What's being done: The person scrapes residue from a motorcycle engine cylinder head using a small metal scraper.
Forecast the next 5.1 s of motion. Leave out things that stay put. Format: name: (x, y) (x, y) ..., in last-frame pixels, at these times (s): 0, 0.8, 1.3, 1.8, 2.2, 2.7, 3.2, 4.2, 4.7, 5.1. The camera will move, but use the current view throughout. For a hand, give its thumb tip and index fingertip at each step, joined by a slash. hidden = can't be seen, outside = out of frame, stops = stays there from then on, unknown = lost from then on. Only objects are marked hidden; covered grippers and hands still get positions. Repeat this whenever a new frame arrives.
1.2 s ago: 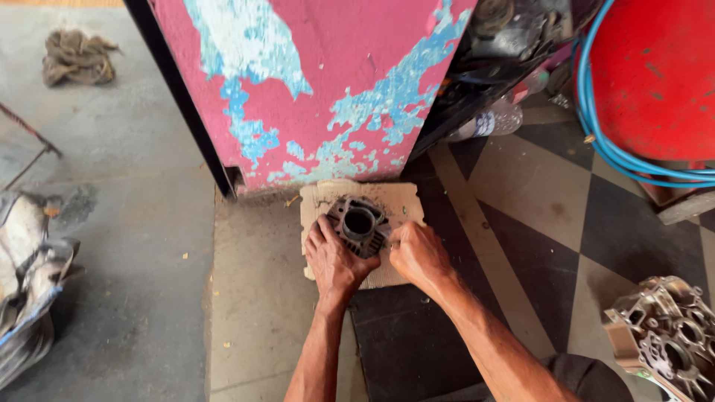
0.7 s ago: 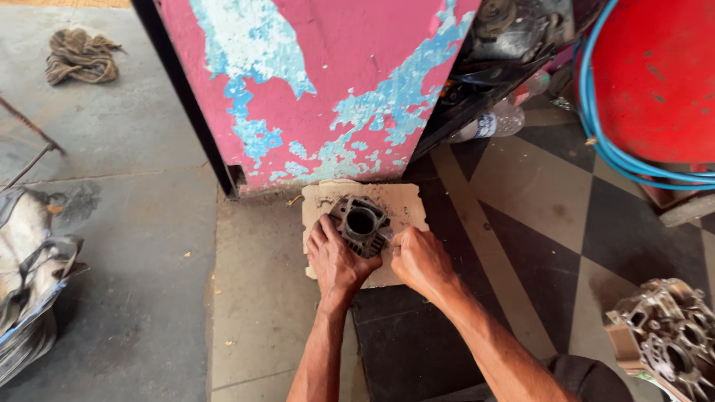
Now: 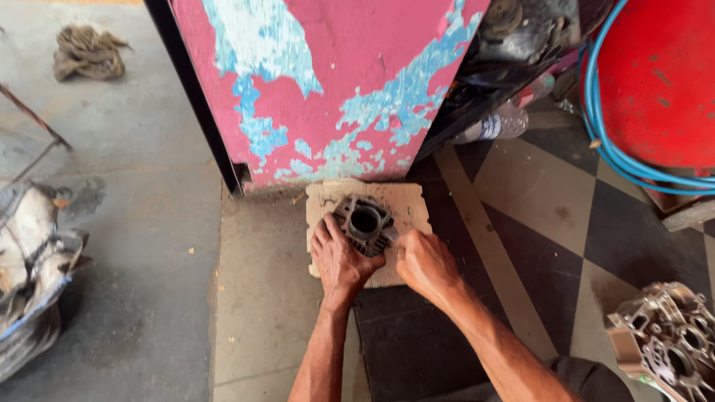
small metal scraper: (393, 237) (394, 234) (390, 230) (389, 226) (399, 236) (411, 253) (404, 246) (412, 236) (406, 241) (402, 233)
left hand: (379, 257)/(330, 215) (381, 257)/(329, 214) (380, 254)/(327, 214) (389, 243)/(325, 213) (383, 259)/(335, 221) (375, 272)/(338, 212) stops
right hand: (404, 252)/(401, 240) (405, 252)/(400, 242) (400, 249)/(396, 238) (396, 248)/(393, 235) (402, 239)/(400, 232) (420, 272)/(419, 253) (419, 256)/(415, 248) (429, 250)/(422, 241) (420, 251)/(415, 240) (423, 240)/(413, 232)

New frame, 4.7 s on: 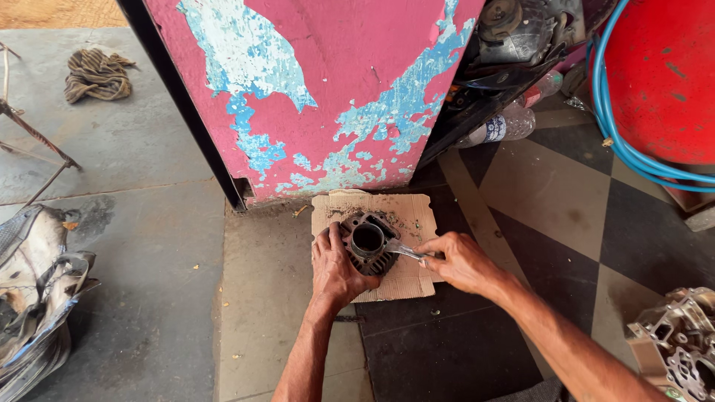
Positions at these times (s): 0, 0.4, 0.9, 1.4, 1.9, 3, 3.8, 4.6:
small metal scraper: (408, 251) (403, 243) (403, 242) (400, 243) (428, 253) (395, 245) stops
left hand: (376, 283)/(336, 224) (379, 279)/(335, 222) (379, 275)/(341, 224) (377, 278)/(346, 227) (379, 277)/(336, 223) (383, 267)/(333, 226) stops
right hand: (422, 262)/(417, 250) (425, 251)/(415, 242) (426, 249)/(414, 242) (420, 251)/(409, 242) (436, 270)/(429, 254) (399, 262)/(397, 254) (404, 266)/(401, 259) (405, 268)/(405, 266)

